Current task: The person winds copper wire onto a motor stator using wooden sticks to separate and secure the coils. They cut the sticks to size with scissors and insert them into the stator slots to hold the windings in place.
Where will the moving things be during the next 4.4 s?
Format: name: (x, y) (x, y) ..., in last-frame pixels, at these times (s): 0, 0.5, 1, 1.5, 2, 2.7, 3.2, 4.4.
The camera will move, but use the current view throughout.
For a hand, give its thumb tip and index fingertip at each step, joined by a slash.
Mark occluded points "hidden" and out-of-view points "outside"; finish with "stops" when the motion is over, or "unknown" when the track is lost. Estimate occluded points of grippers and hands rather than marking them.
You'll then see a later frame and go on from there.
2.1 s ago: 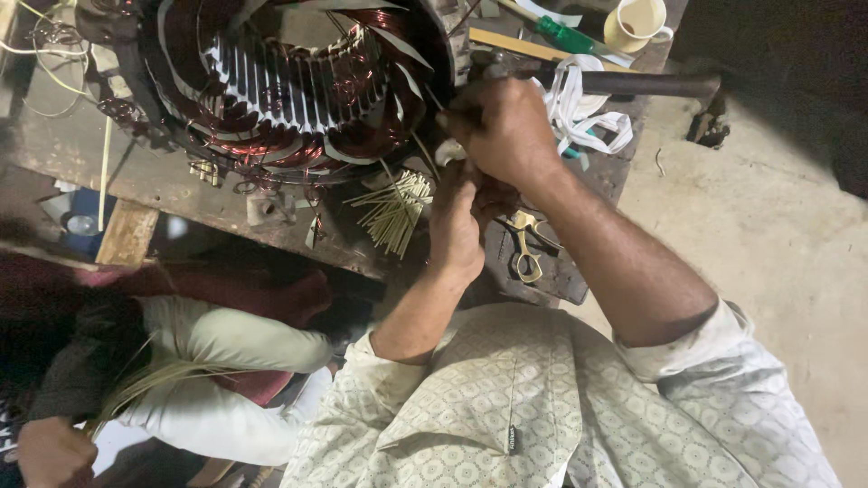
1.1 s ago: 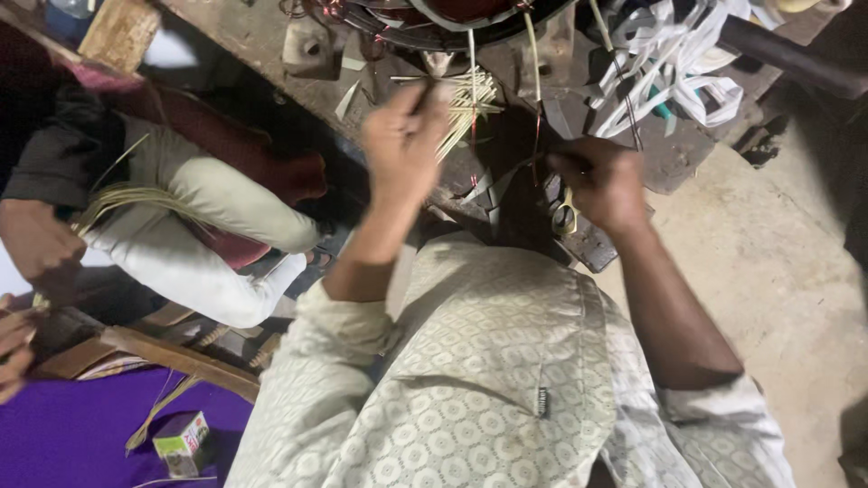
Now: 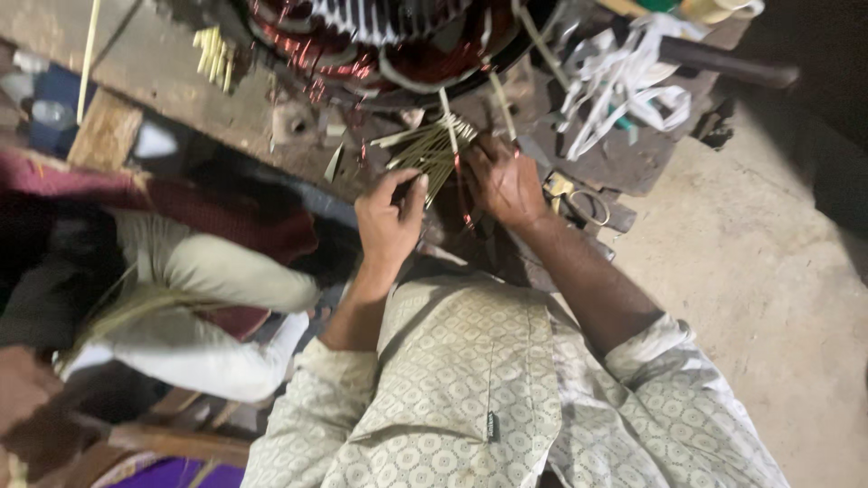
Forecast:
cream insulating sleeve stick: hidden (565, 151) (618, 147) (681, 169) (684, 193) (648, 205) (640, 175) outside
left hand: (426, 180)/(419, 172) (574, 38)/(612, 31) outside (624, 111)/(646, 147) (673, 136)/(690, 140) (663, 139)/(675, 141) (664, 130)/(677, 128) (520, 114)/(522, 94)
right hand: (466, 169)/(469, 151) (573, 167)/(577, 153) (606, 176)/(613, 170) (666, 183)/(677, 175) (696, 209)/(703, 211) (666, 225)/(673, 224) (667, 203)/(677, 195) outside

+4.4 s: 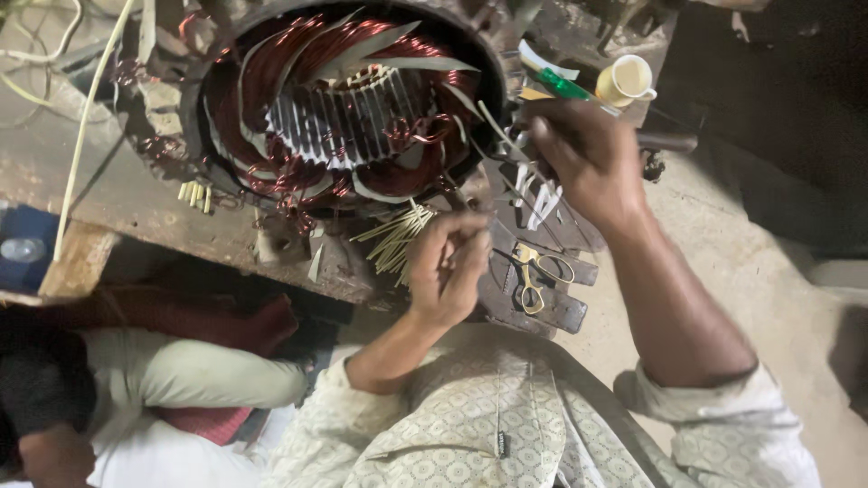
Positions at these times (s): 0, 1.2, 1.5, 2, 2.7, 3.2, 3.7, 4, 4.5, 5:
cream insulating sleeve stick: (499, 131) (493, 114) (493, 114) (493, 114) hidden hidden hidden hidden hidden hidden
cream insulating sleeve stick: hidden hidden (458, 253) (467, 272) (679, 211) outside outside (763, 156) outside outside
left hand: (478, 237)/(478, 222) (418, 258)/(416, 240) (441, 263)/(438, 258) (455, 291)/(443, 274) (491, 55)/outside (586, 103)/(634, 106) (632, 123)/(666, 101) (620, 125)/(664, 91) (622, 113)/(658, 87) (612, 109)/(699, 80)
right hand: (530, 132)/(529, 123) (470, 269)/(473, 252) (460, 275)/(454, 260) (489, 267)/(484, 255) (640, 197)/(640, 184) (826, 213)/(834, 180) (802, 137)/(777, 118) (700, 101)/(717, 89) (811, 77)/(798, 64) (850, 81)/(826, 60)

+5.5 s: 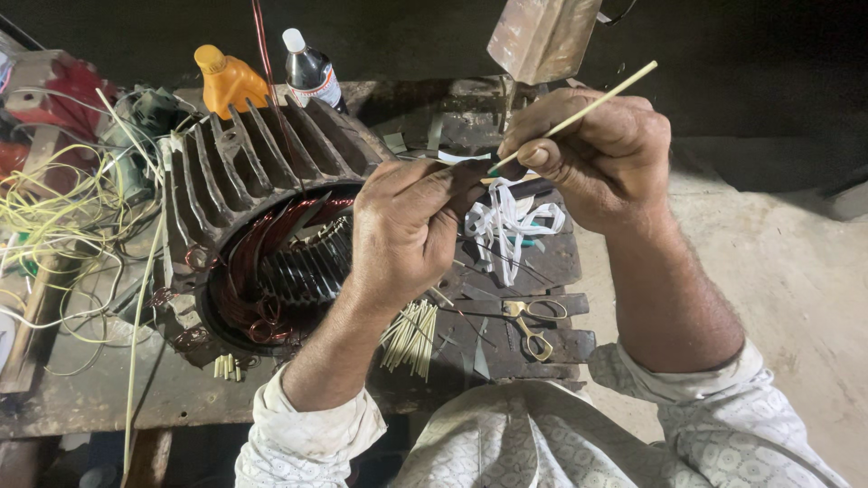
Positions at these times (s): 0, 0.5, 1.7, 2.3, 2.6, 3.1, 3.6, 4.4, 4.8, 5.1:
cream insulating sleeve stick: (574, 118) (557, 142) (426, 210) (375, 204) (383, 203) hidden hidden hidden hidden hidden
cream insulating sleeve stick: hidden hidden hidden hidden hidden hidden hidden hidden (441, 374) (465, 391)
left hand: (455, 192)/(474, 174) (422, 218)/(430, 204) (349, 276)/(331, 258) (396, 245)/(383, 215) (438, 219)/(443, 189) (403, 209)/(412, 188) (396, 324)/(388, 326) (387, 352)/(382, 350) (437, 401)/(429, 392) (454, 406)/(448, 395)
right hand: (520, 151)/(521, 137) (509, 188)/(503, 171) (385, 207)/(381, 200) (435, 216)/(442, 210) (461, 210)/(472, 207) (466, 210)/(476, 212) unknown

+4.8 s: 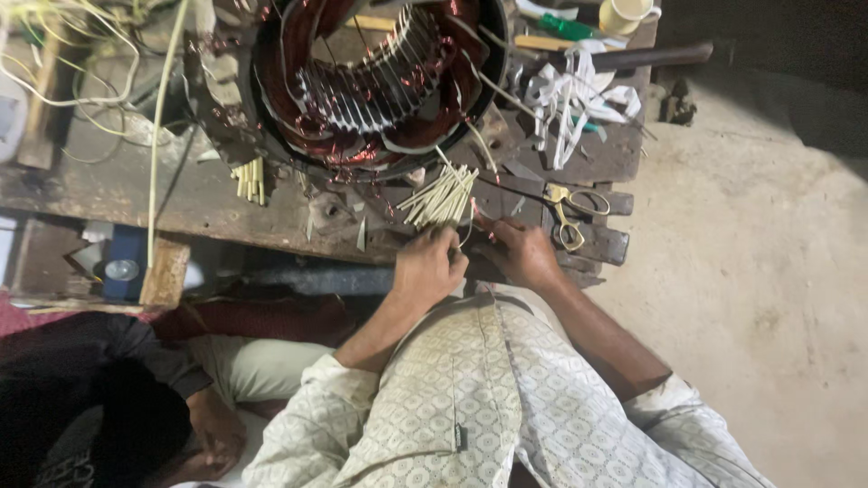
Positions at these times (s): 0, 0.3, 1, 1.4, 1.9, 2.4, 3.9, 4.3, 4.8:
cream insulating sleeve stick: (469, 228) (489, 250) (734, 62) (569, 128) (571, 131) (559, 130) outside outside outside
left hand: (459, 252)/(453, 242) (473, 263)/(469, 251) (477, 193)/(494, 198) (487, 172)/(509, 177) (492, 141)/(516, 149) (490, 121)/(521, 121) (511, 177)/(497, 151) (465, 232)/(463, 223) outside
right hand: (483, 243)/(486, 222) (497, 248)/(498, 228) (678, 93)/(658, 88) (550, 155)/(537, 151) (567, 142)/(550, 144) (558, 140)/(538, 148) outside/(698, 5) (723, 34)/(717, 25) outside

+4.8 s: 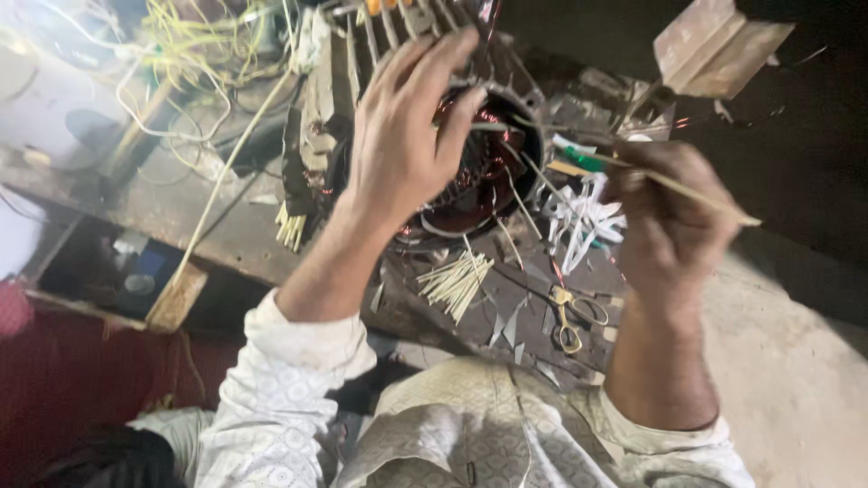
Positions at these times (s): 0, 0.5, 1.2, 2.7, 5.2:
cream insulating sleeve stick: (674, 187) (686, 162) (763, 107) (603, 95) hidden
left hand: (475, 102)/(468, 47) (520, 77)/(521, 66) (546, 89)/(563, 72) (453, 80)/(477, 22) (475, 326)/(466, 301)
right hand: (635, 171)/(634, 157) (640, 139)/(635, 127) (686, 86)/(677, 69) (535, 104)/(544, 99) unknown

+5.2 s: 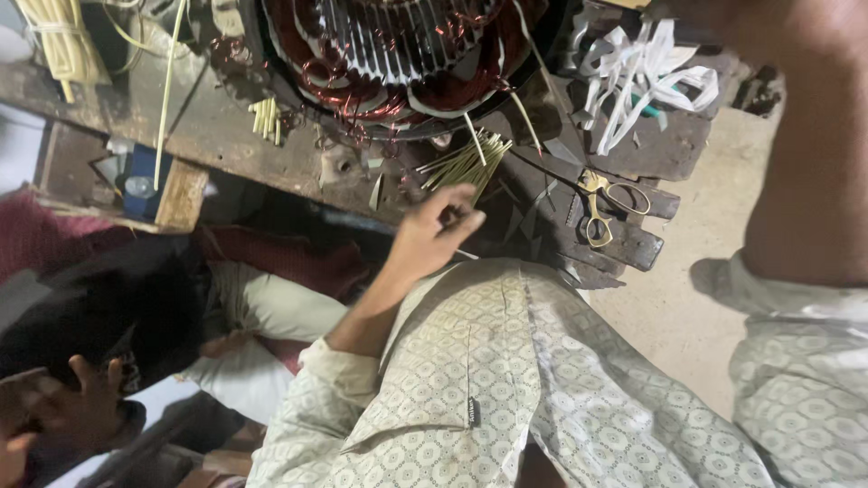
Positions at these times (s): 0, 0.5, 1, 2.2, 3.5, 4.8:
gold-handled scissors: (593, 187) (593, 187) (593, 187) (593, 187) (604, 201) (569, 204)
left hand: (483, 216)/(473, 187) (531, 190)/(541, 182) (505, 204)/(513, 199) (408, 239)/(412, 229) (506, 128)/(488, 67) (456, 209)/(455, 198)

